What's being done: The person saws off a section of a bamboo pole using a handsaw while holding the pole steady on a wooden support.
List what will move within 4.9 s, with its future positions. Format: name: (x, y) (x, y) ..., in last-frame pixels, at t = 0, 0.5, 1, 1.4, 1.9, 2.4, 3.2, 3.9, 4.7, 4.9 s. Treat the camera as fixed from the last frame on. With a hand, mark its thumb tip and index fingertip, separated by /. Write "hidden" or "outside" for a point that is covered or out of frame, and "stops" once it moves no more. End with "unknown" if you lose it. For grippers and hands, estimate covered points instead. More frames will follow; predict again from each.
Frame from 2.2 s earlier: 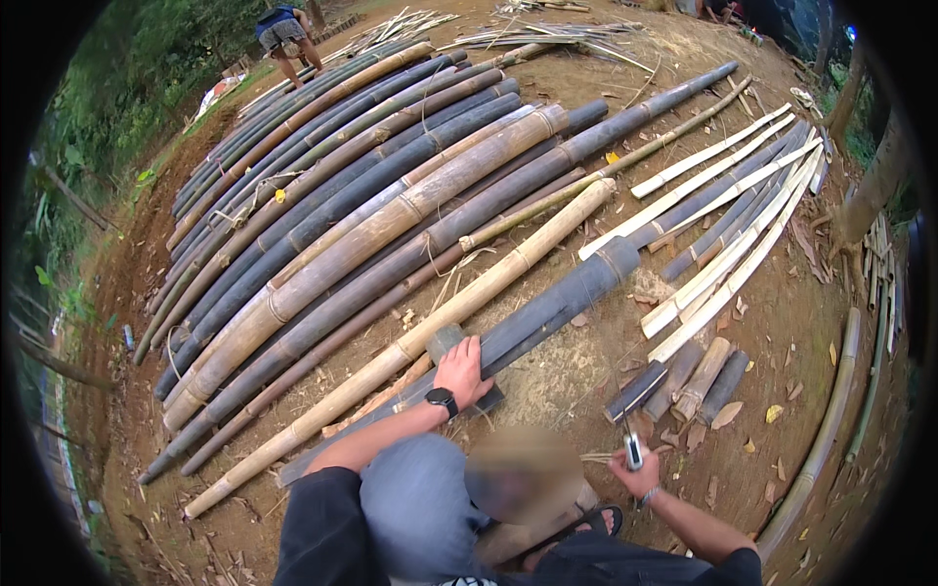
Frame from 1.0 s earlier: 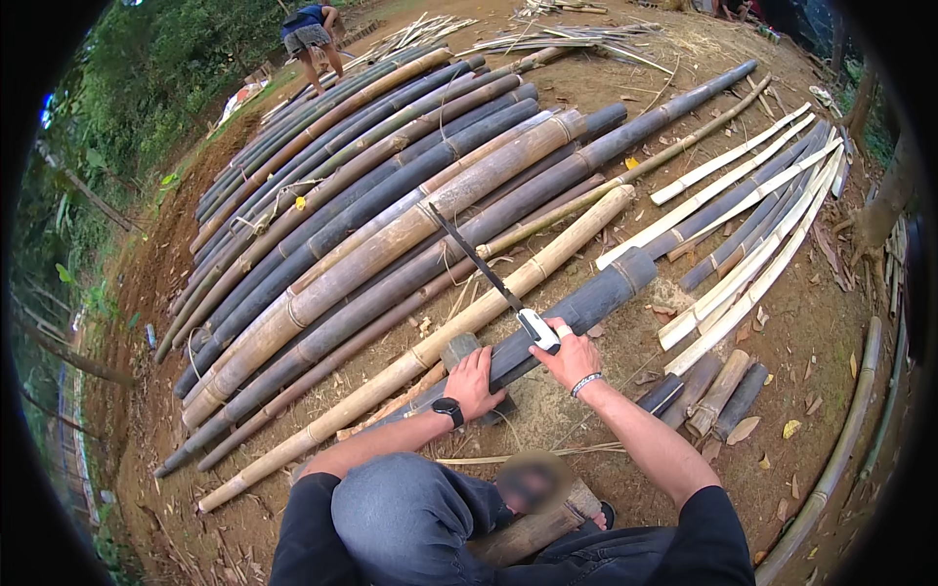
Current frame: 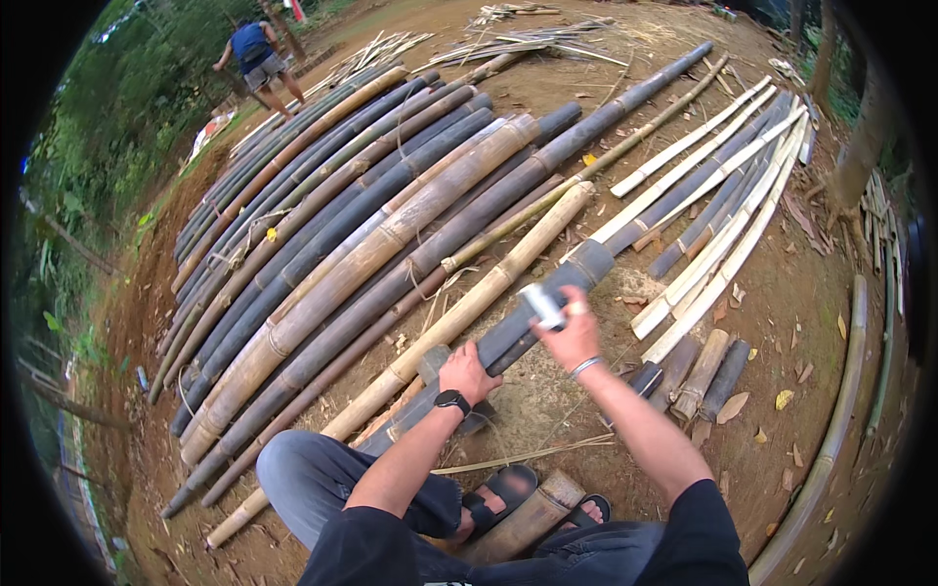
handsaw with white and black handle: (539, 303) (643, 233) (633, 226) (599, 267) (566, 273) (463, 339) (465, 330) (475, 331) (482, 330) (494, 327)
thick dark bamboo pole: (495, 355) (456, 387) (455, 392) (427, 409) (398, 425) (400, 431) (402, 428) (400, 429) (400, 437) (407, 429)
thin dark bamboo slat: (437, 393) (413, 407) (418, 410) (394, 417) (385, 428) (388, 427) (373, 438) (367, 442) (370, 449) (373, 441)
left hand: (498, 378)/(473, 348) (510, 376)/(489, 347) (514, 375)/(489, 341) (473, 405)/(453, 374) (454, 409)/(434, 379) (457, 413)/(424, 372) (409, 467)/(423, 458) (469, 463)/(461, 446) (425, 494)/(423, 483) (313, 487)/(309, 488)
right hand: (537, 319)/(567, 286) (616, 253)/(633, 246) (617, 244)/(636, 235) (577, 289)/(601, 281) (540, 302)/(568, 276) (471, 371)/(478, 339) (469, 365)/(476, 331) (478, 365)/(484, 332) (488, 361)/(492, 326) (500, 358)/(506, 322)

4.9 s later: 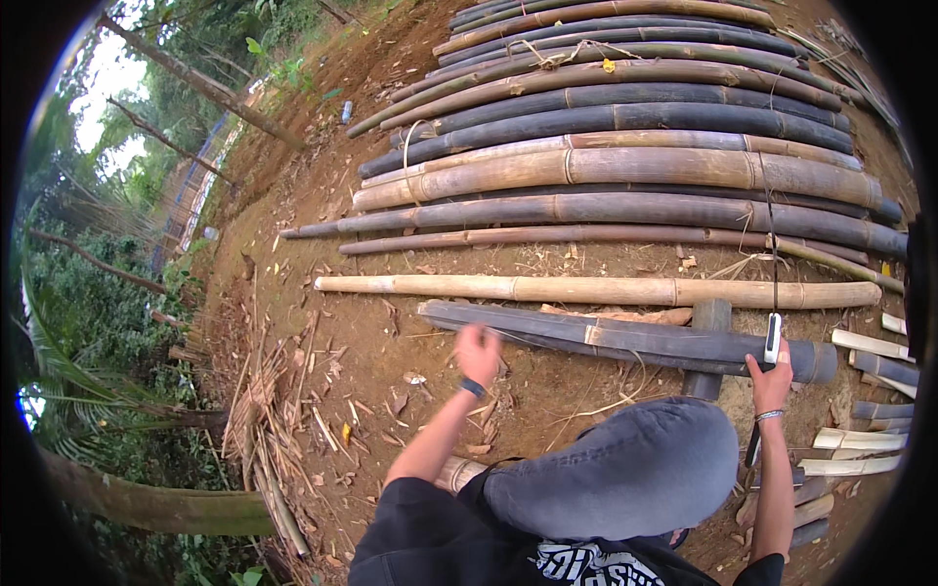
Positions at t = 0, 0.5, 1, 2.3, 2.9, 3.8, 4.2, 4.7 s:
thick dark bamboo pole: (633, 347) (677, 360) (676, 350) (655, 351) (666, 351) stops
thin dark bamboo slat: (594, 333) (614, 350) (622, 349) (592, 340) (603, 339) (598, 339) (594, 341) (619, 340)
left hand: (497, 330)/(489, 328) (430, 310)/(423, 317) (439, 301)/(435, 313) (413, 301)/(411, 316) (435, 293)/(429, 306) (435, 291)/(425, 302) (429, 294)/(418, 303) (621, 314)/(622, 270)
right hand: (755, 362)/(782, 339) (741, 359)/(764, 346) (740, 349)/(763, 337) (738, 363)/(765, 351) stops

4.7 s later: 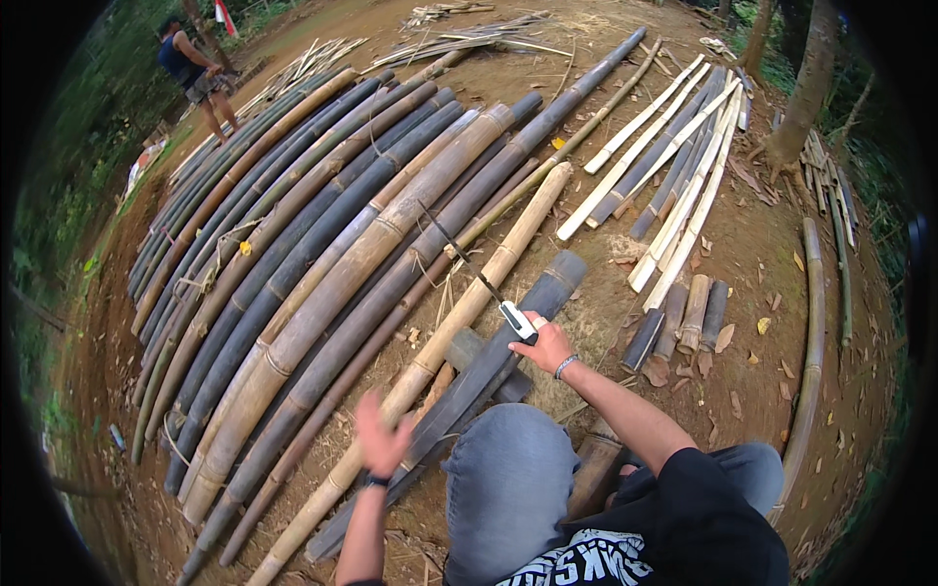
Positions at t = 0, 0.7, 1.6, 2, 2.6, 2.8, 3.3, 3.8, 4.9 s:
handsaw with white and black handle: (514, 318) (552, 308) (578, 370) (575, 372) (573, 372) (580, 379) (569, 371) (592, 387) (557, 373)
thick dark bamboo pole: (462, 406) (455, 410) (467, 396) (466, 394) (468, 391) (469, 390) (469, 389) (473, 387) (480, 378)
left hand: (406, 420)/(373, 394) (515, 370)/(488, 336) (513, 374)/(485, 339) stops
right hand: (512, 346)/(521, 315) (556, 335)/(558, 316) (581, 387)/(591, 379) (580, 388)/(591, 381) (581, 387)/(589, 381) (589, 394)/(595, 386) (579, 387)/(586, 377) (603, 399)/(606, 390) (577, 388)/(576, 375)

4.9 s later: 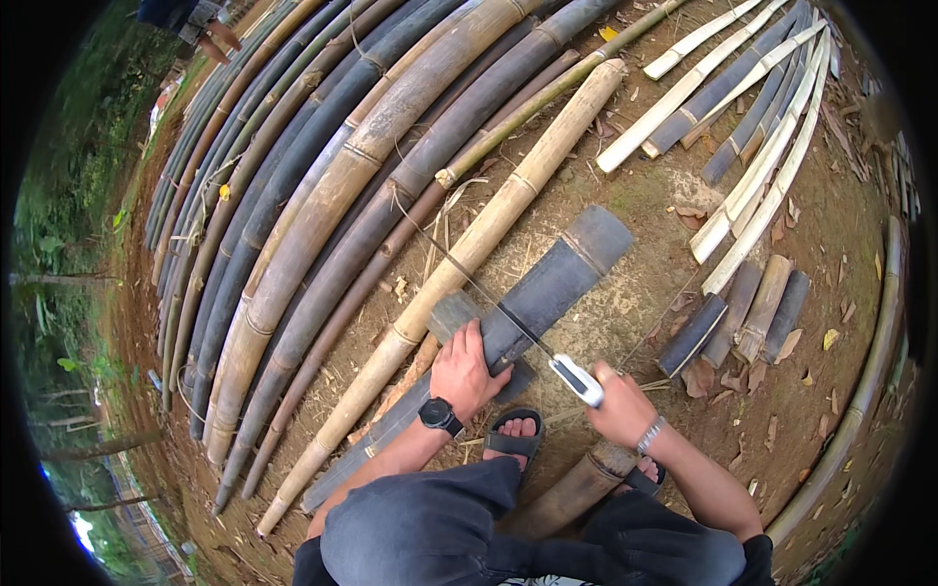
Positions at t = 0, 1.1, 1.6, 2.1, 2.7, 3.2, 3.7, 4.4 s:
handsaw with white and black handle: (569, 374) (605, 419) (583, 395) (559, 368) (595, 410) (599, 409) (570, 368) (597, 389)
right hand: (590, 402)/(594, 381) (617, 440)/(620, 421) (598, 419)/(600, 403) (585, 403)/(587, 383) (603, 429)/(607, 410) (610, 430)/(615, 412) (585, 398)/(589, 376) (605, 412)/(611, 395)

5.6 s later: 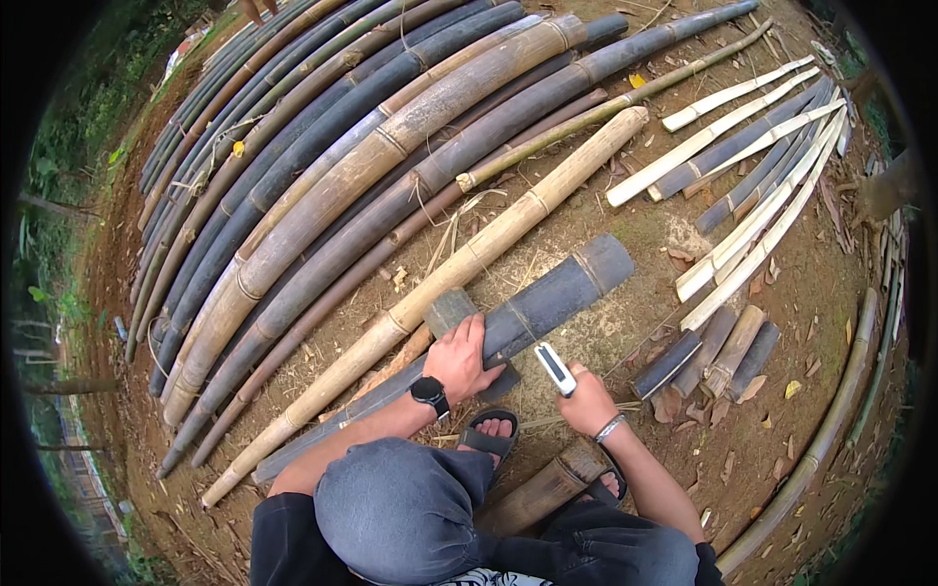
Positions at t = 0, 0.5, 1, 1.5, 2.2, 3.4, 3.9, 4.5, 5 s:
handsaw with white and black handle: (551, 365) (692, 420) (721, 406) (717, 410) (822, 441) (689, 405) (684, 370) (646, 326) (805, 362)
thick dark bamboo pole: (447, 369) (453, 364) (463, 358) (461, 358) (443, 369) (443, 369) (420, 379) (425, 381) (454, 369)
thin dark bamboo slat: (378, 406) (384, 401) (378, 409) (382, 399) (412, 361) (331, 307) (343, 332) (343, 332) (359, 317)
left hand: (501, 366)/(478, 313) (500, 367)/(478, 314) (498, 371)/(477, 317) (499, 367)/(478, 313) (380, 402)/(380, 383) (338, 325)/(295, 277) (463, 396)/(426, 340) (470, 398)/(422, 337) (353, 321)/(337, 302)
right hand: (568, 398)/(570, 383) (662, 445)/(686, 410) (680, 438)/(713, 411) (682, 432)/(712, 406) (790, 462)/(813, 445) (671, 435)/(695, 426) (669, 398)/(689, 391) (632, 344)/(652, 338) (789, 383)/(809, 378)

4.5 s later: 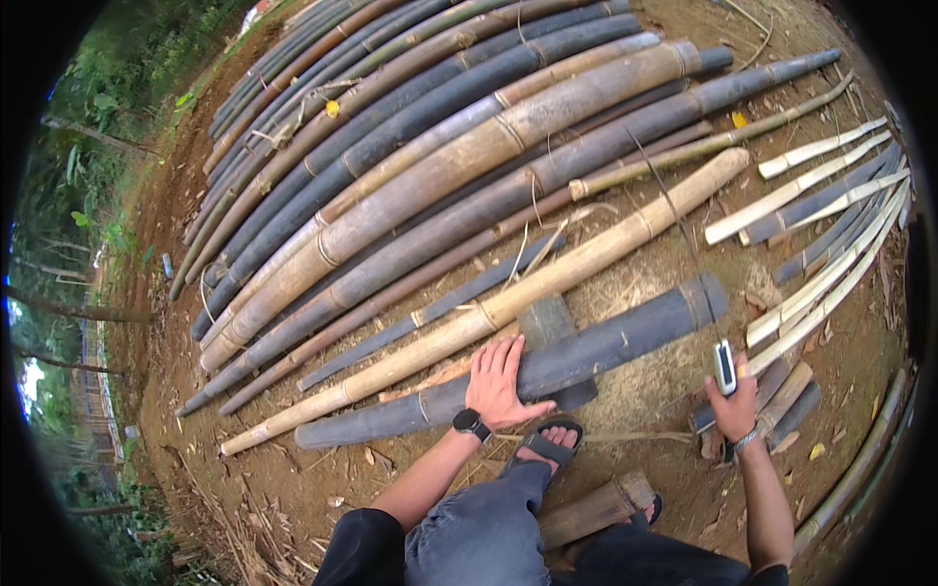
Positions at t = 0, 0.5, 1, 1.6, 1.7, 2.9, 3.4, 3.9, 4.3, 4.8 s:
handsaw with white and black handle: (724, 362) (845, 420) hidden hidden hidden (869, 478) (792, 426) (787, 414) (781, 411) (805, 441)
thick dark bamboo pole: (513, 381) (547, 374) stops
thin dark bamboo slat: (425, 315) (439, 303) (414, 282) hidden hidden (771, 488) stops
left hand: (550, 403)/(516, 336) (433, 305)/(419, 284) (405, 303)/(396, 288) unknown
right hand: (709, 377)/(727, 375) (829, 436)/(845, 436) unknown

